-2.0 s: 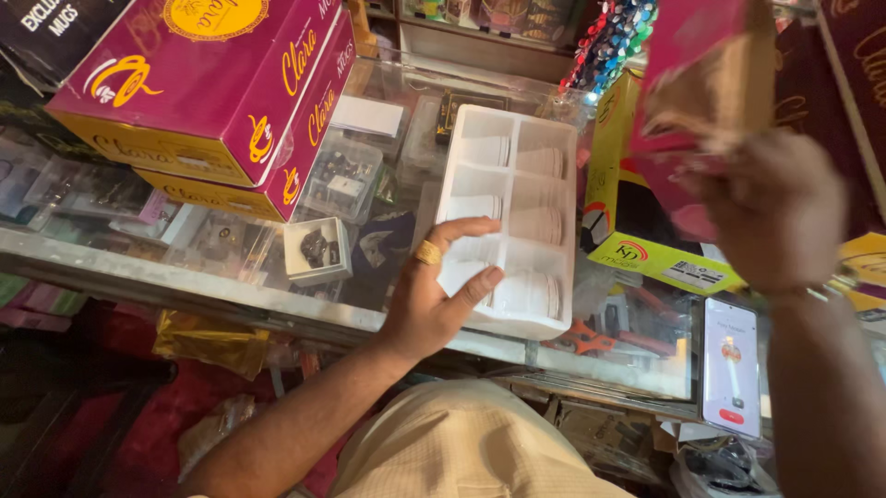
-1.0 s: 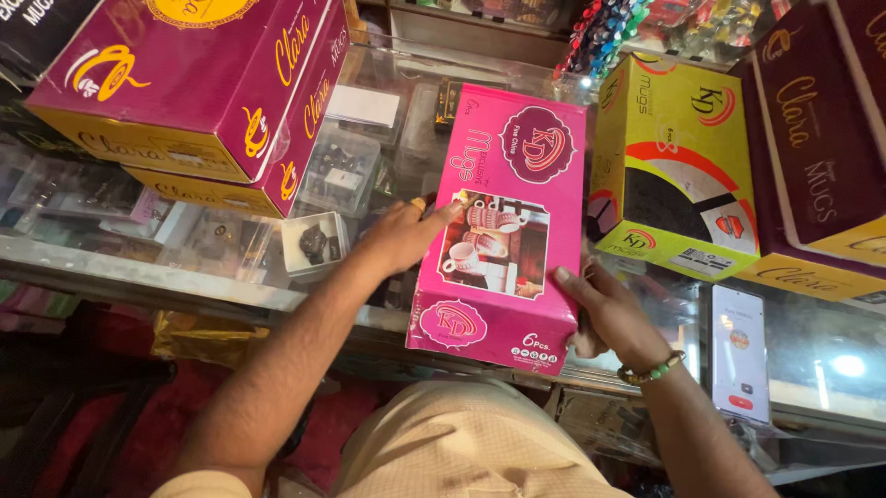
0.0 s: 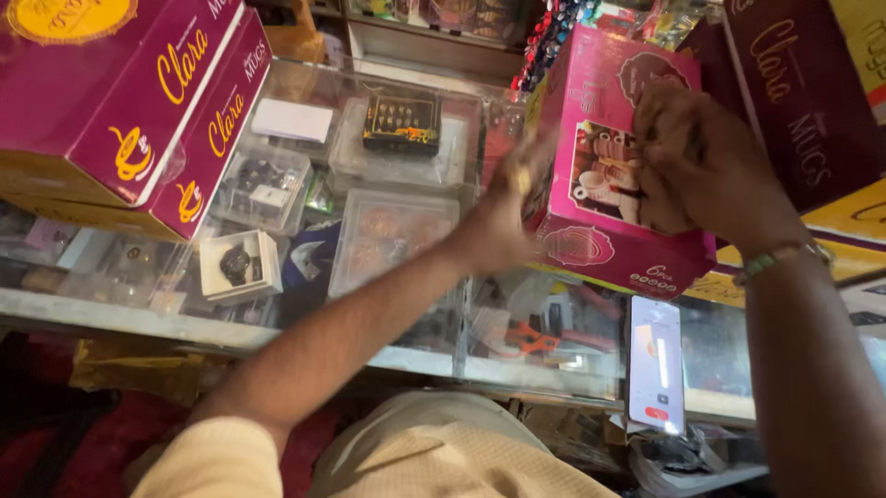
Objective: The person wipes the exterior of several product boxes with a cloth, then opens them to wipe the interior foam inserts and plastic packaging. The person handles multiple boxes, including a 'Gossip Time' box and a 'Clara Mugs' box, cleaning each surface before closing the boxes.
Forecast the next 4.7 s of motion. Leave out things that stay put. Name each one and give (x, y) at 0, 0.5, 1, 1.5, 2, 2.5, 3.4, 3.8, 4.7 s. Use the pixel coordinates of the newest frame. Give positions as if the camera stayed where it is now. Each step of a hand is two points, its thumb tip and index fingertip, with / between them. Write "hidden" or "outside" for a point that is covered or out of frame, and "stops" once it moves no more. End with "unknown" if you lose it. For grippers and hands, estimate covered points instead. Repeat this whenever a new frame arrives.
pink KD mugs box: (623, 166) (561, 155) stops
maroon Clara mugs box: (104, 83) (104, 83) (104, 83) (104, 83) (165, 105) (365, 175) (347, 208) stops
beige wiping cloth: (667, 152) (549, 134) (524, 101) (399, 197) (231, 194) (388, 330) (354, 93) (335, 104) (282, 230)
left hand: (578, 245)/(541, 129) (566, 252)/(545, 174) (574, 248)/(575, 184) (320, 246)/(298, 225) (29, 146)/outside (252, 241)/(231, 228) (339, 352)/(256, 297) (333, 348)/(258, 295) (324, 349)/(253, 298)
right hand: (665, 155)/(680, 113) (558, 168)/(535, 143) (557, 129)/(549, 95) (427, 165)/(403, 162) (158, 103)/(184, 161) (393, 249)/(372, 270) (335, 172)/(342, 158) (357, 139)/(340, 134) (341, 228)/(326, 218)

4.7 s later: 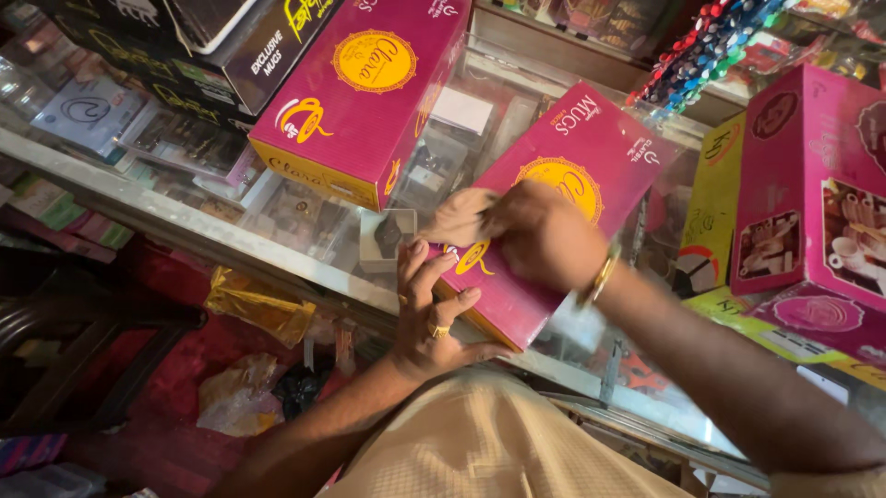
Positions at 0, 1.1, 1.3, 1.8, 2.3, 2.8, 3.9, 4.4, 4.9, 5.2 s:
maroon Clara mugs box: (547, 214) (541, 214) (549, 211) (544, 207) (540, 204) (540, 200) (558, 207) (538, 199) (528, 194) (528, 195)
beige wiping cloth: (460, 217) (629, 80) (526, 116) (549, 118) (532, 110) (496, 170) (608, 149) (585, 242) (532, 334) (528, 346)
left hand: (514, 350)/(471, 290) (508, 346)/(468, 290) (510, 347)/(470, 285) (505, 342)/(464, 281) (506, 339)/(463, 280) (507, 338)/(464, 278) (502, 329)/(472, 275) (480, 272)/(451, 237) (447, 248)/(409, 211) (447, 249)/(393, 211)
right hand: (521, 227)/(508, 215) (574, 160)/(582, 141) (481, 218)/(491, 206) (544, 158)/(540, 148) (542, 156)/(528, 145) (511, 233)/(489, 228) (613, 182)/(607, 173) (628, 186)/(590, 164) (549, 318)/(541, 294) (541, 369)/(550, 317)

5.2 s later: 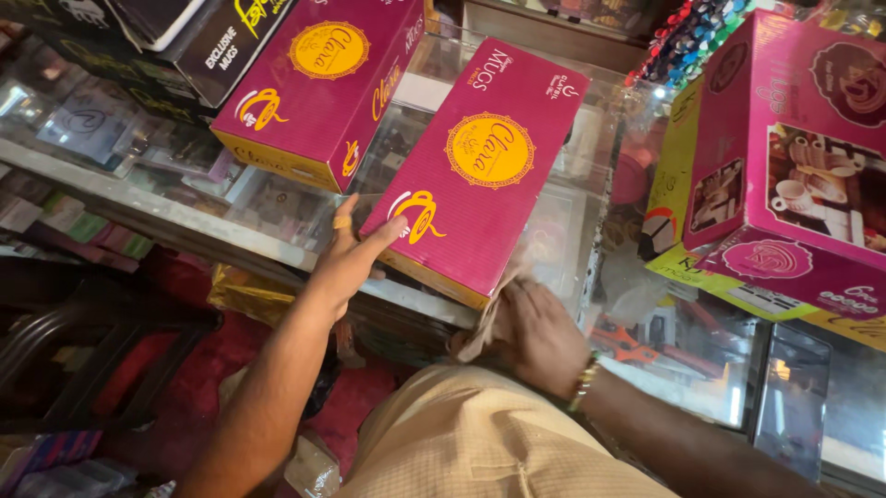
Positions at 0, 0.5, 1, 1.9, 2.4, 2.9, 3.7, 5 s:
maroon Clara mugs box: (478, 169) (483, 160) (475, 181) (480, 169) (480, 168) (471, 194) (481, 185) (466, 159)
beige wiping cloth: (491, 318) (656, 136) (570, 101) (549, 77) (581, 53) (584, 69) (436, 232) (563, 105)
left hand: (396, 225)/(353, 196) (398, 201)/(357, 144) (452, 264)/(369, 161) (452, 261)/(359, 169) (457, 263)/(361, 169) (419, 248)/(361, 173) (387, 223)/(379, 206) (445, 250)/(426, 192)
right hand: (506, 341)/(511, 289) (638, 146)/(634, 126) (595, 80)/(583, 49) (559, 123)/(564, 99) (568, 102)/(555, 84) (581, 101)/(571, 96) (475, 249)/(450, 234) (551, 136)/(541, 108)

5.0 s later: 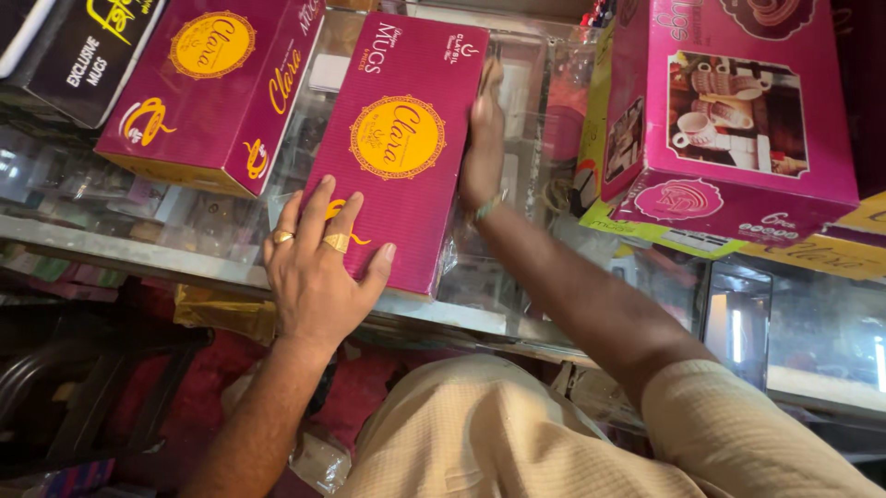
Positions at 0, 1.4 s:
maroon Clara mugs box: (392, 155) (434, 170)
beige wiping cloth: (490, 80) (392, 161)
left hand: (389, 251)/(357, 196) (322, 253)/(331, 224)
right hand: (480, 115)/(472, 87) (421, 195)/(395, 151)

